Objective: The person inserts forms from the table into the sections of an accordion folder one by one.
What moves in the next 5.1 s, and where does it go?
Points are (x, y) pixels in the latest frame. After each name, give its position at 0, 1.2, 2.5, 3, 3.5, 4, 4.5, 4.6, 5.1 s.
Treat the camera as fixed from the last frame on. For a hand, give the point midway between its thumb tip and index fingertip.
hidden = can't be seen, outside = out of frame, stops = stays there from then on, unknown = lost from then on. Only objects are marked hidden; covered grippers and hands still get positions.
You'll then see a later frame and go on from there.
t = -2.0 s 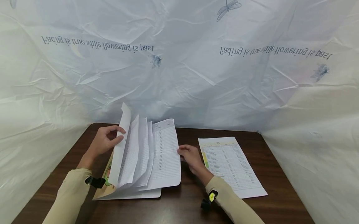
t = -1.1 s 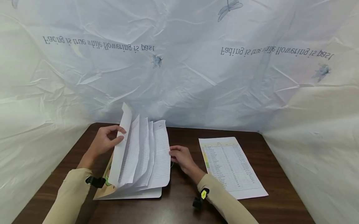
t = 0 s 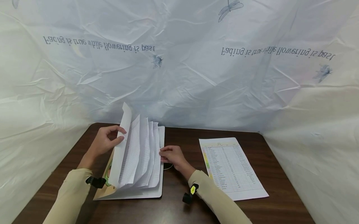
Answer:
right hand: (159, 154) (157, 154) (210, 145) (228, 149) (244, 153) (248, 157) (248, 160) (248, 161) (250, 163)

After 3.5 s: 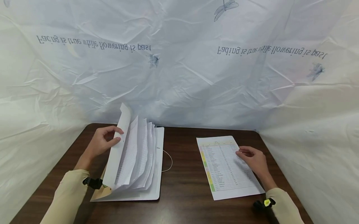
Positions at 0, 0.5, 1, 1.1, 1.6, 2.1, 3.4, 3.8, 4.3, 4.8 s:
form with colored stripe: (228, 166) (228, 166) (228, 165) (228, 166) (227, 164) (228, 163) (217, 153) (207, 154) (197, 152) (190, 152)
right hand: (241, 151) (245, 155) (245, 159) (245, 159) (247, 161) (248, 159) (238, 149) (228, 148) (218, 148) (210, 149)

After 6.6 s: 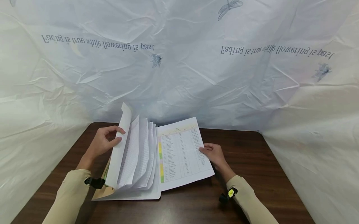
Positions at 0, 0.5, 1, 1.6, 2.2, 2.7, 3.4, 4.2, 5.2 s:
form with colored stripe: (182, 154) (181, 155) (180, 155) (179, 155) (176, 154) (169, 157) (165, 156) (165, 158) (160, 157)
right hand: (201, 148) (199, 148) (198, 147) (197, 148) (195, 148) (191, 152) (188, 153) (180, 155) (169, 154)

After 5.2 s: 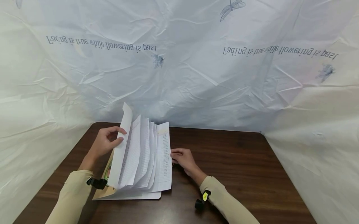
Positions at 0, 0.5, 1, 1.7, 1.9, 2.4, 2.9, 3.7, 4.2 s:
right hand: (170, 154) (167, 155) (163, 156) (159, 157) (158, 157) (158, 158) (157, 158) (162, 156) (162, 164)

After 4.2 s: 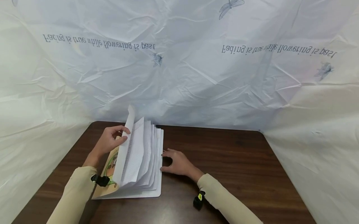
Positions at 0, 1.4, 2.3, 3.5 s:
left hand: (128, 136) (142, 141) (150, 144) (157, 149)
right hand: (161, 163) (160, 171) stops

